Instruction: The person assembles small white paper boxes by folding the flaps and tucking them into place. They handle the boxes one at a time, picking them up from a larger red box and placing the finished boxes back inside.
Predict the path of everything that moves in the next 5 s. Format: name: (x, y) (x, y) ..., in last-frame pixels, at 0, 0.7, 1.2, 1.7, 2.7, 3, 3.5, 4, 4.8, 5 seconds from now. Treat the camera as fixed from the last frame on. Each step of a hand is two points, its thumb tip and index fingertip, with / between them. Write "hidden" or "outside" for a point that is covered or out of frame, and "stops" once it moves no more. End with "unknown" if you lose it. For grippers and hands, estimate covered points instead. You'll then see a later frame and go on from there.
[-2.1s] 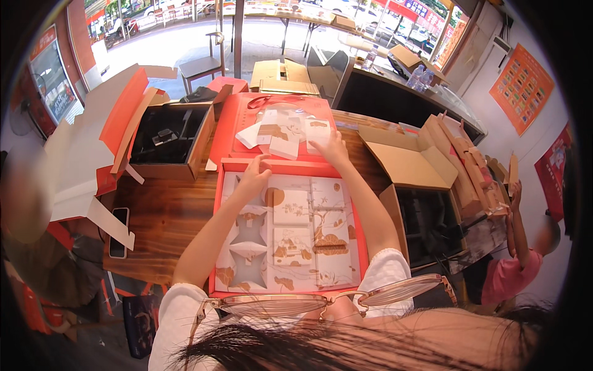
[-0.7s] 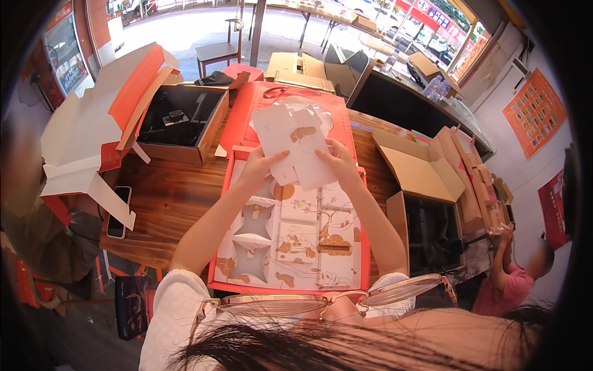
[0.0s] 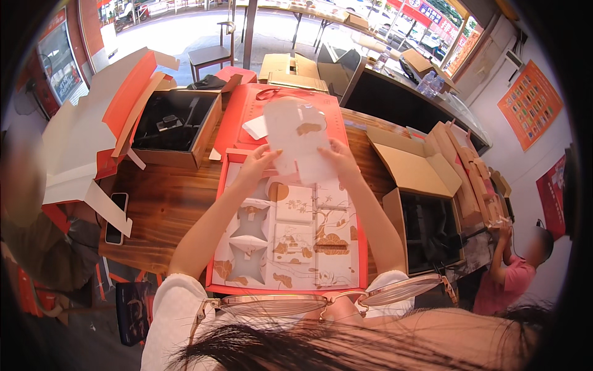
white paper box with gold pattern: (299, 139) (334, 141) stops
white paper box with gold sun pattern: (292, 200) (292, 200) (292, 200) (297, 201) (310, 160) (310, 157) (300, 162) (299, 169) (305, 178) (306, 177)
left hand: (279, 150)/(281, 148) (275, 149)/(281, 149) (274, 149)/(279, 148) (282, 162)/(284, 161) (293, 175)/(291, 146) (293, 172)/(289, 140) (300, 181)/(284, 135) (300, 191)/(288, 142) (298, 201)/(297, 149) (297, 200)/(297, 150)
right hand: (323, 147)/(322, 142) (350, 134)/(361, 134) (306, 193)/(305, 174) (300, 222)/(296, 182) (314, 175)/(333, 150) (311, 173)/(327, 148) (302, 180)/(312, 157) (310, 173)/(309, 165) (313, 166)/(304, 170) (309, 170)/(302, 174)

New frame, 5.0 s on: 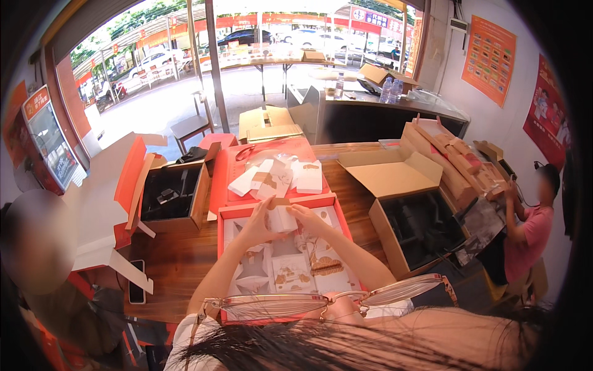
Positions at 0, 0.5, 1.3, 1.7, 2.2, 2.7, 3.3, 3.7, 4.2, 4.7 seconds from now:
left hand: (285, 237)/(273, 196) (288, 240)/(278, 200) (284, 235)/(270, 196) (282, 233)/(272, 197) (280, 234)/(274, 198) (280, 231)/(265, 192) (278, 231)/(260, 191) (273, 222)/(268, 197) (263, 205)/(269, 208) (254, 202)/(268, 211)
right hand: (289, 209)/(285, 215) (290, 210)/(284, 217) (282, 222)/(284, 208) (285, 225)/(291, 201) (290, 226)/(295, 196) (306, 197)/(301, 201) (305, 202)/(297, 202) (313, 199)/(303, 199) (303, 207)/(294, 204) (298, 210)/(290, 207)

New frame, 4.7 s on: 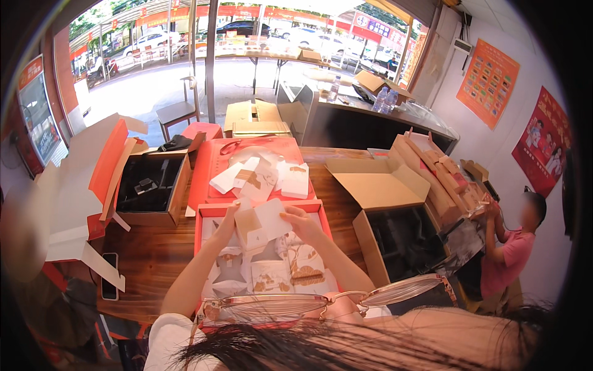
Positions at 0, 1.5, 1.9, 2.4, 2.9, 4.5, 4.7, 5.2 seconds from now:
white paper box with gold sun pattern: (259, 223) (247, 202) (249, 203) (253, 218) (259, 215) (268, 221) (267, 220) (269, 214)
left hand: (237, 202)/(251, 212) (221, 199)/(235, 200) (223, 199)/(240, 196) (236, 201)/(246, 202) (251, 216)/(247, 193) (266, 242)/(264, 203) (264, 241)/(262, 202) (265, 238)/(252, 193)
right hand: (283, 215)/(274, 211) (266, 227)/(281, 199) (265, 229)/(268, 208) (285, 218)/(276, 198) (288, 206)/(286, 190) (282, 217)/(290, 193) (289, 213)/(289, 194) (301, 196)/(292, 196)

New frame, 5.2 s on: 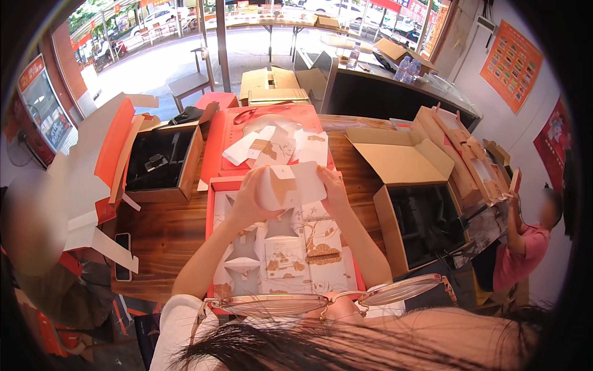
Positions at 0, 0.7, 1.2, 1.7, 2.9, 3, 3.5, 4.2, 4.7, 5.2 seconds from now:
white paper box with gold sun pattern: (285, 187) (281, 184) (278, 185) (272, 202) (262, 202) (265, 200) (274, 184) (278, 191) (276, 187) (263, 164)
left hand: (281, 213)/(266, 166) (282, 208)/(257, 162) (274, 198)/(256, 165) (261, 184)/(250, 190) (251, 171)/(246, 192) (249, 170)/(246, 189) (256, 176)/(263, 175) (269, 193)/(273, 187) (265, 187)/(269, 181) (249, 173)/(243, 163)
right hand: (320, 168)/(310, 168) (320, 169)/(309, 170) (316, 173)/(306, 177) (303, 184)/(298, 190) (287, 203)/(289, 191) (289, 196)/(295, 183) (295, 186)/(290, 179) (292, 190)/(292, 177) (296, 186)/(291, 182) (302, 176)/(297, 180)

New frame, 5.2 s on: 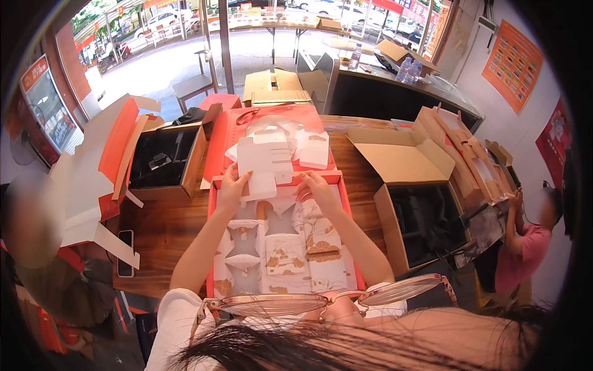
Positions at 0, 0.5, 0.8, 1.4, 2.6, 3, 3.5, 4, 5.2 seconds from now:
white paper box with gold sun pattern: (265, 163) (266, 145) (264, 144) (245, 150) stops
white paper box with gold landscape pattern: (285, 254) (285, 254) (285, 254) (285, 254) (285, 254) (285, 254) (279, 245) (277, 215) (286, 179)
left hand: (252, 171)/(246, 162) (254, 152)/(245, 136) (265, 156)/(265, 145) (261, 159)/(261, 157) (287, 208)/(287, 200) (286, 211)/(285, 201) (290, 215)/(287, 200) (287, 201)/(291, 194) (288, 202)/(278, 160)
right hand: (303, 174)/(299, 178) (299, 178)/(297, 180) (294, 180)/(293, 181) (294, 182)/(294, 184) (290, 250)/(277, 222) (292, 273)/(262, 236) (288, 262)/(262, 237) (286, 220)/(274, 186) (299, 180)/(294, 169)

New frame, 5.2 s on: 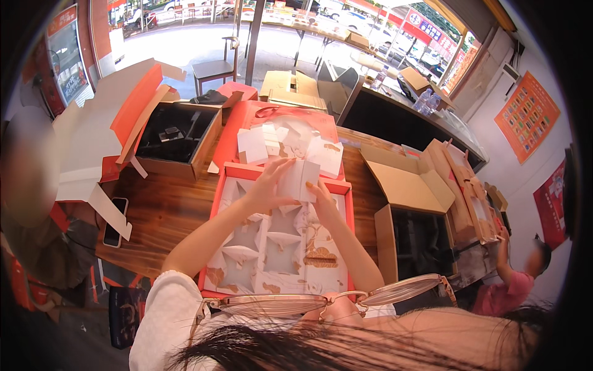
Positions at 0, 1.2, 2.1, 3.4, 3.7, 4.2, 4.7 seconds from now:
white paper box with gold landscape pattern: (297, 180) (293, 179) (294, 182) (295, 171) (293, 172) (295, 173) (291, 161)
left hand: (295, 203)/(294, 160) (292, 198)/(289, 160) (287, 200)/(293, 167) (280, 192)/(271, 154) (283, 195)/(276, 154) (288, 196)/(277, 154) (288, 183)/(267, 146)
right hand: (310, 184)/(305, 172) (299, 190)/(309, 170) (299, 192)/(314, 169) (328, 173)/(315, 173) (322, 174)/(309, 176) (323, 175)/(314, 175) (320, 178)/(326, 173)

